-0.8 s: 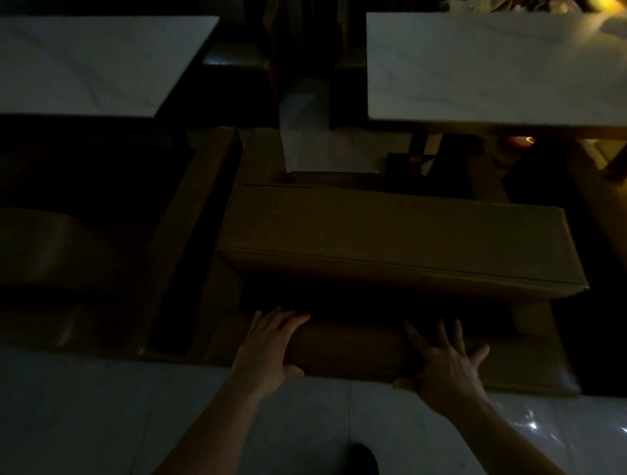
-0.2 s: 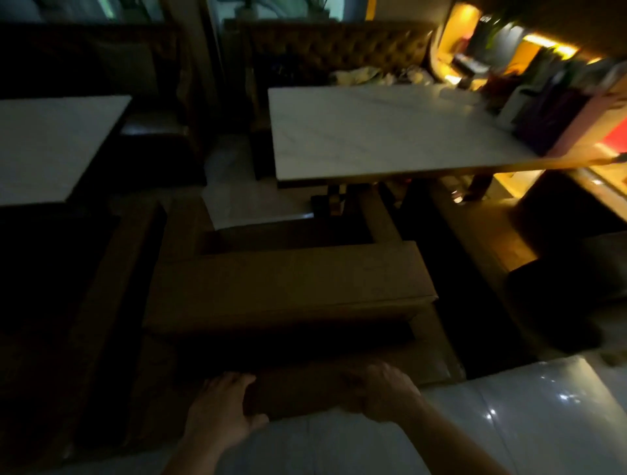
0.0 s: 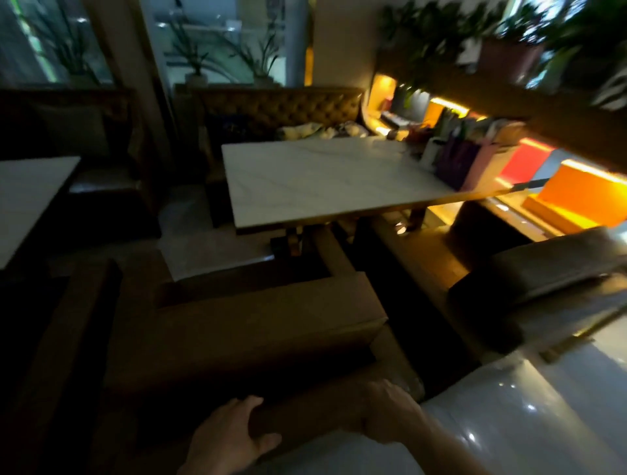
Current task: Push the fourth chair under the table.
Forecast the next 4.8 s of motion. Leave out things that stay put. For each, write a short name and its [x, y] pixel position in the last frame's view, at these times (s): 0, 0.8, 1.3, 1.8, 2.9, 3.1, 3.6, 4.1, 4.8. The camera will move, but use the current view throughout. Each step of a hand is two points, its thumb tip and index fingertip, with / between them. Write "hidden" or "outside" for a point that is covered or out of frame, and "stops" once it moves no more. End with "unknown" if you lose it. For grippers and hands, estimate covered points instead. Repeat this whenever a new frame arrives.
brown leather armchair: [505, 274] [505, 274] [505, 274] [505, 274] [531, 271] [535, 282] [550, 302] [526, 279] [528, 276]
left hand: [286, 430]/[268, 392] outside/[571, 359] outside [626, 317]/[590, 293] [578, 322]/[543, 306] [586, 338]/[549, 320] [606, 373]/[561, 353] [562, 336]/[529, 315] [557, 337]/[524, 317]
right hand: [348, 423]/[346, 399] outside outside outside [599, 315]/[578, 291] [604, 332]/[584, 315] [618, 360]/[597, 325] [578, 331]/[561, 302] [575, 323]/[557, 307]

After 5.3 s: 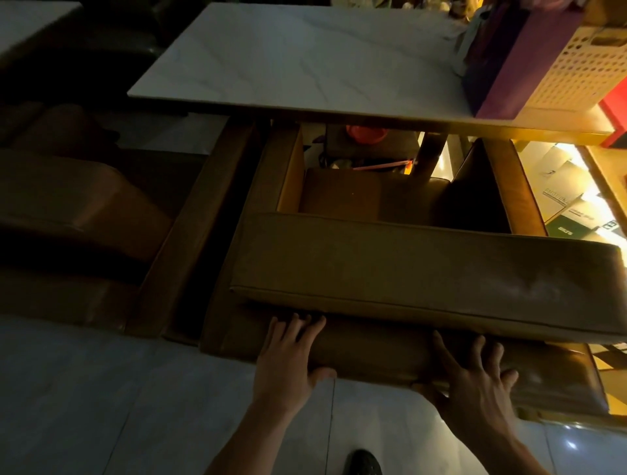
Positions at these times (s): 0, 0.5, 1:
left hand: [340, 367]/[324, 314] [339, 363]/[326, 313] [331, 417]/[321, 347]
right hand: [413, 386]/[438, 343] [411, 385]/[436, 346] [425, 436]/[447, 371]

